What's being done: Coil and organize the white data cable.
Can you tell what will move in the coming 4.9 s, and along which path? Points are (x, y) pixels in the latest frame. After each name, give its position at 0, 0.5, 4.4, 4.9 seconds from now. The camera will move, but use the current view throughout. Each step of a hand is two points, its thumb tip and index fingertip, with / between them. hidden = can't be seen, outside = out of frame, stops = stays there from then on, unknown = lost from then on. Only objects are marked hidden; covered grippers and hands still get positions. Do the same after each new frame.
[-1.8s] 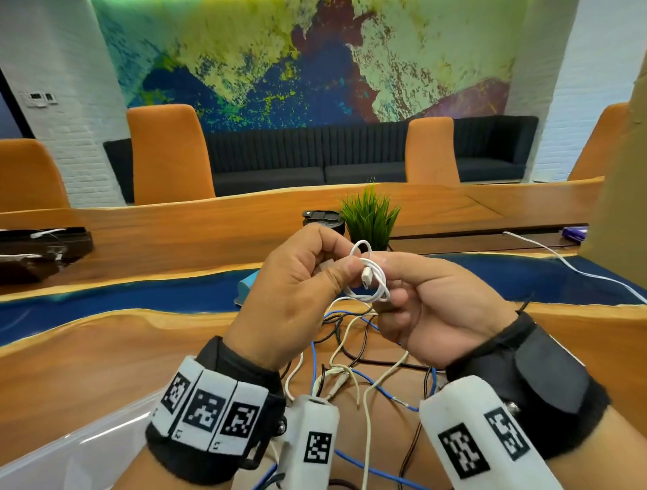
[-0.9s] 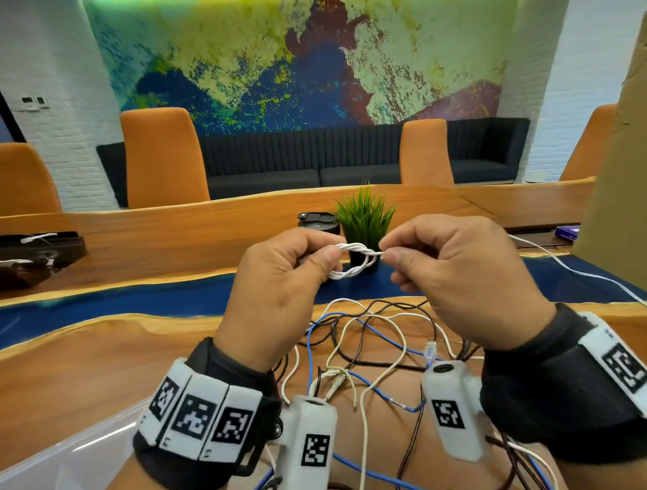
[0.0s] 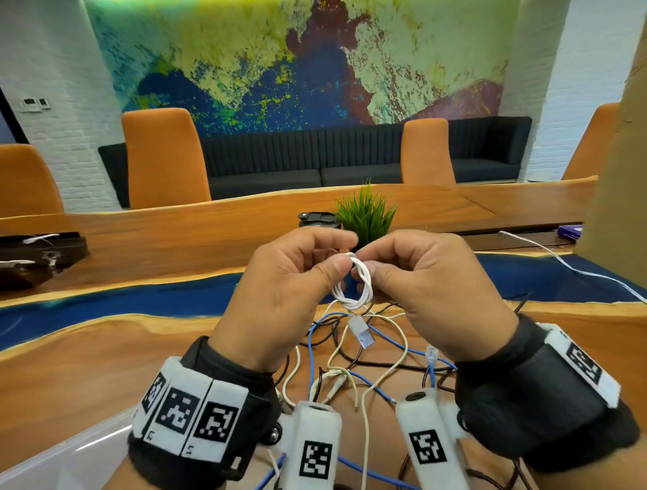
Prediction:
thin white data cable: (354, 283) (344, 274) hidden hidden
thick off-white data cable: (377, 382) (377, 382) hidden (241, 301)
left hand: (346, 261)/(357, 242) (352, 260)/(352, 268) unknown

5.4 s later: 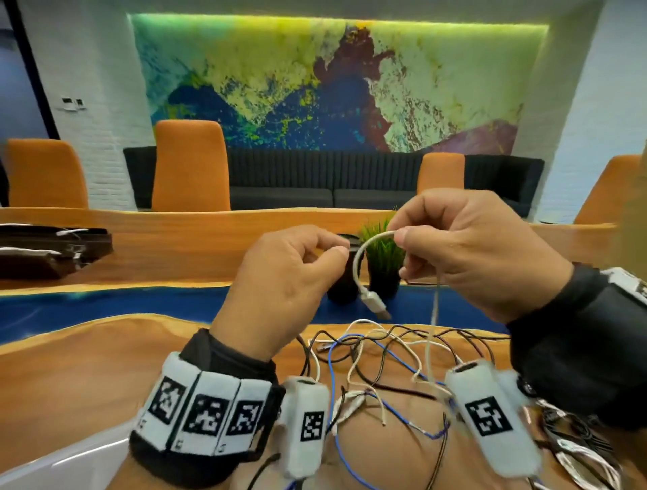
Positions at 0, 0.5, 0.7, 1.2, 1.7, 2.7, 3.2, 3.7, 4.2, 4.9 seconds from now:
thick off-white data cable: (389, 237) (364, 205) (349, 236) (355, 245) (347, 219) (365, 247) (322, 216) (346, 240) (331, 230) (353, 248)
left hand: (343, 244)/(357, 246) (329, 219)/(356, 220) (342, 227)/(365, 227) (347, 250)/(351, 264) (335, 234)/(353, 246) (359, 262)/(369, 280) (320, 223)/(337, 225) (340, 251)/(357, 265) (337, 243)/(345, 244) (335, 233)/(353, 254)
right hand: (394, 234)/(390, 240) (385, 217)/(383, 226) (362, 257)/(339, 268) (375, 241)/(404, 260) (374, 183)/(377, 198) (357, 180)/(361, 186) (345, 291)/(334, 296) (350, 210)/(362, 210) (336, 299)/(356, 317) (370, 214)/(355, 217)

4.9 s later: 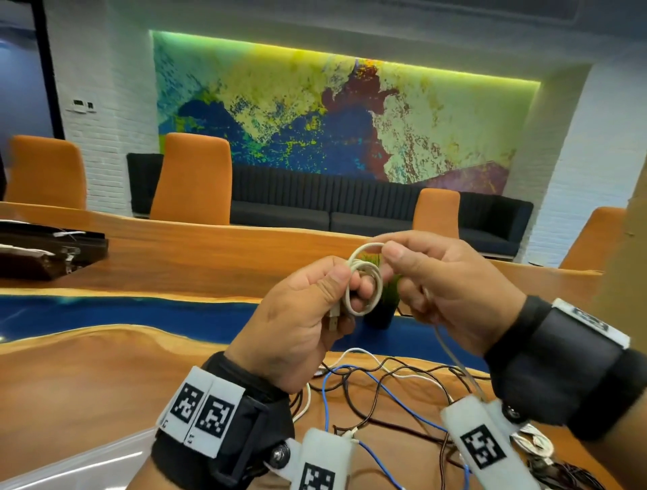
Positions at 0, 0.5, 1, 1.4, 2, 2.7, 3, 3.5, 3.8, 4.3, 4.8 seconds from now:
thick off-white data cable: (362, 284) (362, 285) (361, 274) (349, 265) (307, 248) (384, 289) (376, 302) (380, 316) (363, 314) (344, 302) (366, 305)
left hand: (346, 269)/(363, 290) (345, 271)/(364, 296) (341, 256)/(362, 272) (319, 249)/(337, 259) (282, 237)/(310, 248) (373, 283)/(382, 317) (366, 281)/(382, 312) (374, 289)/(373, 305) (360, 307)/(360, 304) (332, 289)/(338, 291) (354, 291)/(361, 292)
right hand: (381, 253)/(365, 253) (363, 271)/(358, 283) (363, 256)/(351, 254) (366, 255)/(351, 255) (358, 350)/(344, 354) (409, 262)/(396, 267) (368, 316)/(354, 294) (379, 291)/(377, 308) (364, 299)/(358, 308) (398, 335)/(390, 345) (411, 334)/(404, 333)

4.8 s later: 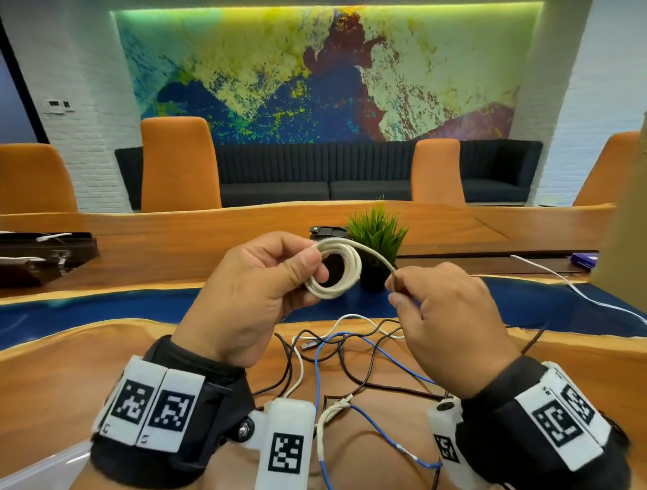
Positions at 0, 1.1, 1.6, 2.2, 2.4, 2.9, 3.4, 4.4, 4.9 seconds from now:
thick off-white data cable: (335, 268) (357, 282) (369, 291) (364, 280) (372, 286) (312, 256) (352, 299) (379, 297) (369, 279)
left hand: (313, 253)/(324, 254) (339, 267)/(349, 271) (359, 275)/(364, 277) (354, 273)/(366, 268) (361, 279)/(374, 272) (297, 248)/(306, 241) (340, 295)/(346, 302) (363, 295)/(373, 305) (361, 278)/(368, 285)
right hand: (391, 293)/(385, 293) (427, 256)/(418, 253) (401, 275)/(384, 267) (363, 312)/(358, 296) (373, 291)/(362, 296) (404, 288)/(394, 287) (444, 249)/(434, 249) (409, 266)/(404, 266) (386, 276)/(366, 279)

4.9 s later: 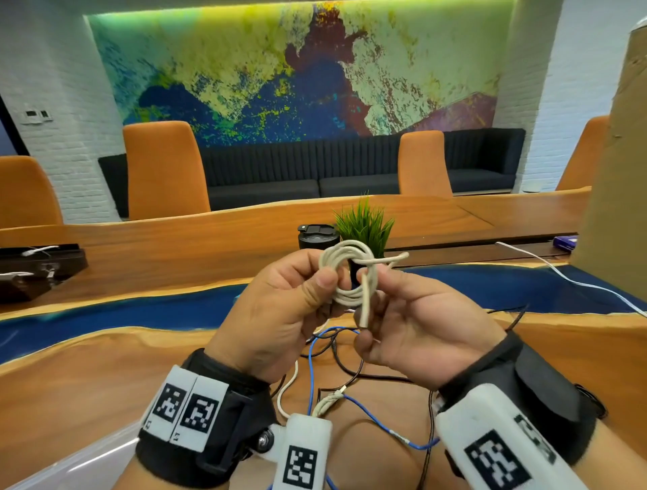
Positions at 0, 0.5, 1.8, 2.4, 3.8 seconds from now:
thick off-white data cable: (350, 273) (350, 270) (360, 296) (341, 288) (359, 292)
left hand: (342, 273)/(350, 279) (336, 264)/(352, 268) (352, 272)/(367, 294) (335, 267)/(347, 281) (364, 285)/(368, 298)
right hand: (366, 269)/(348, 273) (381, 271)/(343, 284) (384, 268)/(376, 275) (357, 286)/(351, 273) (366, 298)/(372, 309)

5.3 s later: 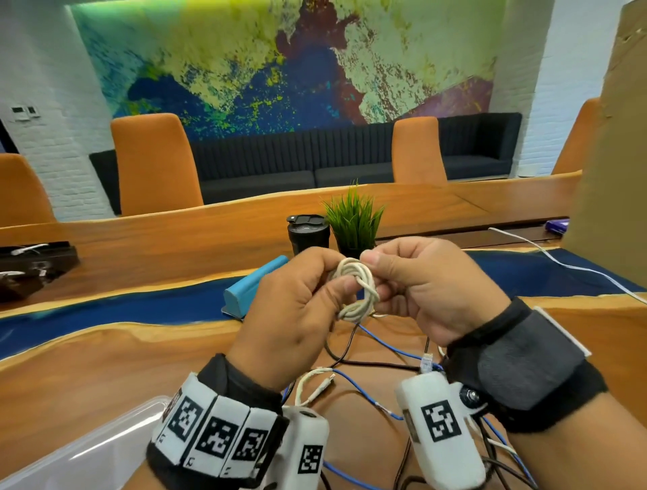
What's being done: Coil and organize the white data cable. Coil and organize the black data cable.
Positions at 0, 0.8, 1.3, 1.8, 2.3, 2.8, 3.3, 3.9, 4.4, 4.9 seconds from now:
thick off-white data cable: (355, 290) (326, 270) (325, 275) (338, 271) (342, 273) (346, 278) (347, 280) (366, 294) (358, 274) (573, 344)
left hand: (355, 279)/(359, 275) (326, 256)/(330, 255) (319, 270)/(315, 269) (332, 270)/(330, 273) (332, 262)/(341, 258) (329, 259)/(356, 260) (335, 254)/(355, 267) (352, 261)/(364, 279) (333, 252)/(346, 266) (328, 261)/(320, 257)
right hand: (361, 258)/(359, 267) (336, 278)/(335, 274) (341, 278)/(333, 270) (350, 264)/(341, 242) (356, 270)/(349, 253) (359, 275)/(348, 256) (355, 266)/(343, 237) (356, 255)/(355, 255) (373, 265)/(368, 263) (581, 338)/(573, 332)

